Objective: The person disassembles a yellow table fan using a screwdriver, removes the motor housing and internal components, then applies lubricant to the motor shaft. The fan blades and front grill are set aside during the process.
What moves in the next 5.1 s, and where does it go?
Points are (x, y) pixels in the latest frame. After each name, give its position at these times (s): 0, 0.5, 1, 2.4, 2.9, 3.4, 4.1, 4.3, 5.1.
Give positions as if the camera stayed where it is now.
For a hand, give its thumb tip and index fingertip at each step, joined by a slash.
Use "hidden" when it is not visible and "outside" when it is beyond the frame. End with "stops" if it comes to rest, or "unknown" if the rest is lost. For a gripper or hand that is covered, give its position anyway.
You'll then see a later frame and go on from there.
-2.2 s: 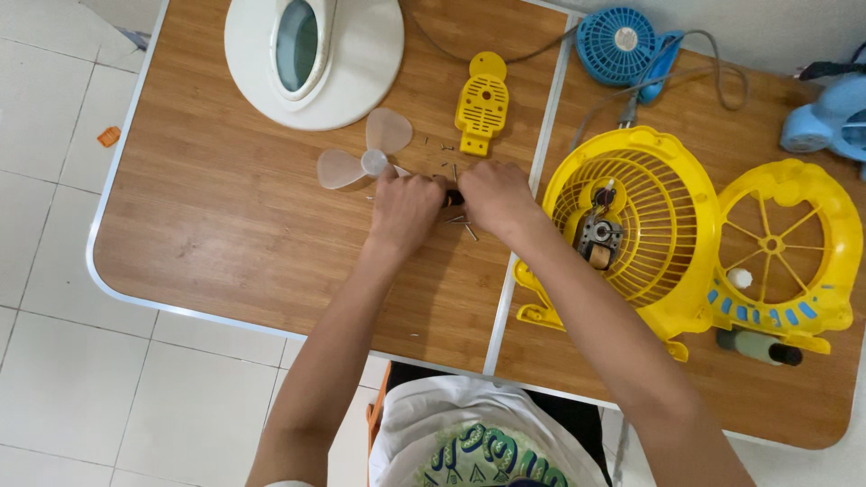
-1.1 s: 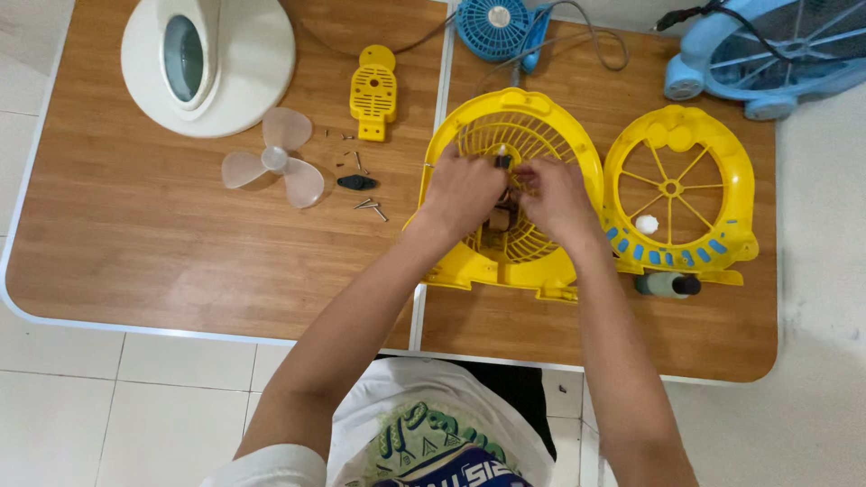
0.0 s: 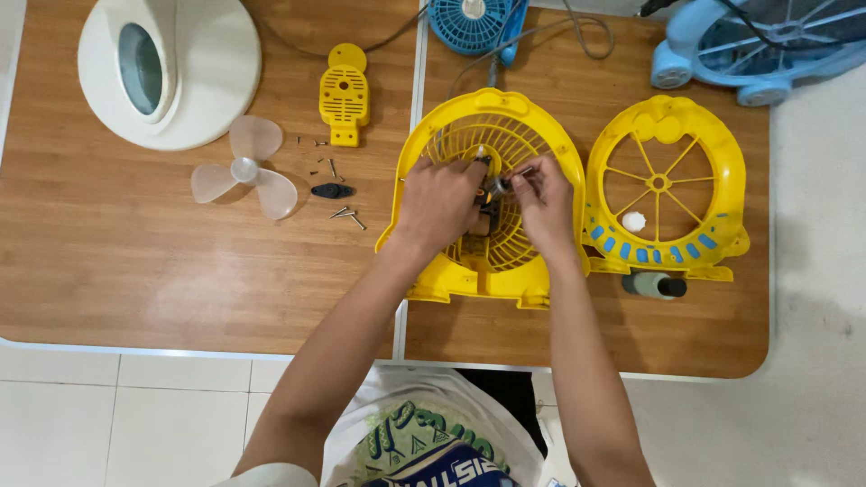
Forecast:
orange and black screwdriver: (475, 164) (466, 208) (364, 194) (321, 129) (318, 130) (320, 131) (337, 131) (376, 141) (468, 160)
metal motor rotor with shaft: (501, 185) (505, 188) (416, 162) (336, 85) (332, 83) (336, 88) (342, 94) stops
left hand: (473, 202)/(474, 182) (480, 220)/(491, 175) (384, 188)/(381, 172) (330, 135)/(314, 118) (330, 135)/(311, 119) (326, 137)/(313, 116) (349, 138)/(341, 111) (383, 146)/(390, 119) (486, 161)/(470, 139)
right hand: (515, 177)/(519, 172) (524, 169)/(523, 168) (438, 151)/(440, 144) (332, 69)/(326, 63) (326, 67)/(323, 59) (326, 76)/(327, 69) (361, 94)/(357, 82) (408, 115)/(402, 104) (494, 204)/(490, 189)

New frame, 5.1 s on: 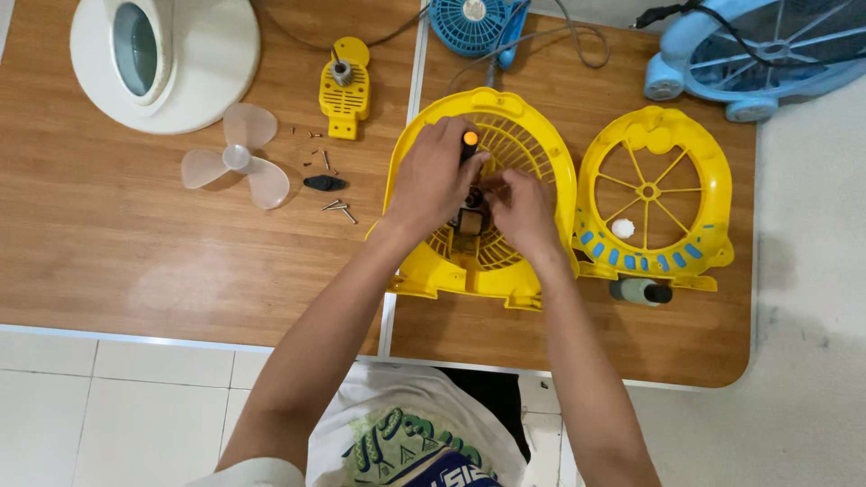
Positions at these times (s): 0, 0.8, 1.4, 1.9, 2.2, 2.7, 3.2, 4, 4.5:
orange and black screwdriver: (468, 152) (501, 140) (503, 146) (506, 145) (506, 144) (506, 143) (506, 143) (461, 139) (346, 168)
left hand: (485, 153)/(471, 131) (510, 146)/(513, 114) (509, 149)/(518, 119) (518, 144)/(523, 121) (517, 142)/(524, 130) (513, 142)/(523, 133) (513, 147)/(523, 126) (467, 148)/(472, 126) (337, 190)/(333, 148)
right hand: (490, 197)/(487, 182) (508, 160)/(507, 151) (506, 158)/(504, 139) (506, 156)/(509, 154) (501, 156)/(505, 147) (499, 159)/(504, 150) (505, 155)/(510, 149) (483, 199)/(481, 175) (370, 205)/(367, 170)

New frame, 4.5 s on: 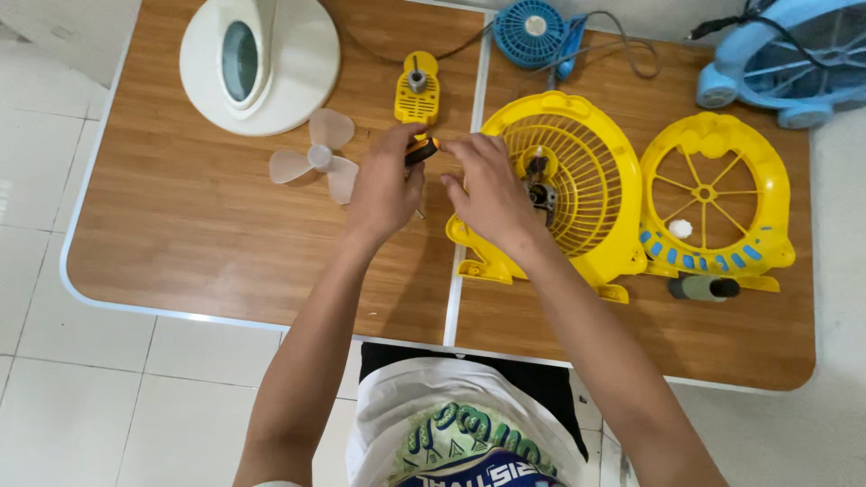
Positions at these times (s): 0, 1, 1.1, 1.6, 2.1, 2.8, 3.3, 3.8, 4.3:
orange and black screwdriver: (415, 154) (371, 213) (371, 216) (357, 224) stops
pale green lubricant bottle: (697, 288) (697, 288) (697, 288) (697, 288) (693, 281) (688, 271) (686, 249) (612, 202) (551, 190)
black bottle cap: (725, 288) (725, 288) (725, 288) (725, 288) (722, 281) (717, 271) (728, 247) (656, 194) (594, 181)
left hand: (418, 166)/(420, 125) (368, 221)/(379, 200) (377, 223)/(376, 202) (407, 199)/(408, 163) (628, 200)/(648, 173) (695, 250)/(716, 235) (704, 271)/(727, 223) (642, 228)/(648, 188) (572, 214)/(575, 173)
right hand: (448, 180)/(447, 148) (402, 214)/(405, 191) (404, 215)/(406, 189) (426, 207)/(425, 156) (643, 214)/(659, 165) (714, 283)/(724, 265) (724, 259)/(726, 235) (660, 227)/(676, 172) (607, 212)/(584, 185)

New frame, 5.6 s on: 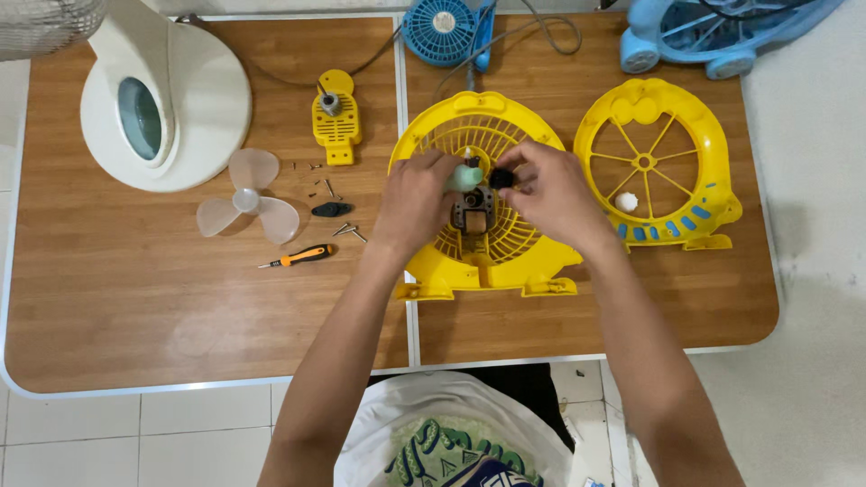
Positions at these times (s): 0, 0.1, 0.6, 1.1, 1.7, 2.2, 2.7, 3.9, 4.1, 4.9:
pale green lubricant bottle: (463, 177) (463, 177) (460, 181) (462, 185) (464, 187) (463, 192) stops
black bottle cap: (502, 179) (502, 180) (491, 188) (488, 192) (491, 190) (493, 189) (490, 194) stops
left hand: (455, 200)/(461, 164) (444, 193)/(460, 159) (438, 197)/(449, 171) stops
right hand: (505, 193)/(502, 168) (505, 195)/(496, 169) (490, 203)/(494, 174) (485, 206)/(487, 183) (490, 205)/(489, 180) (489, 203)/(489, 179) (491, 212)/(487, 190) stops

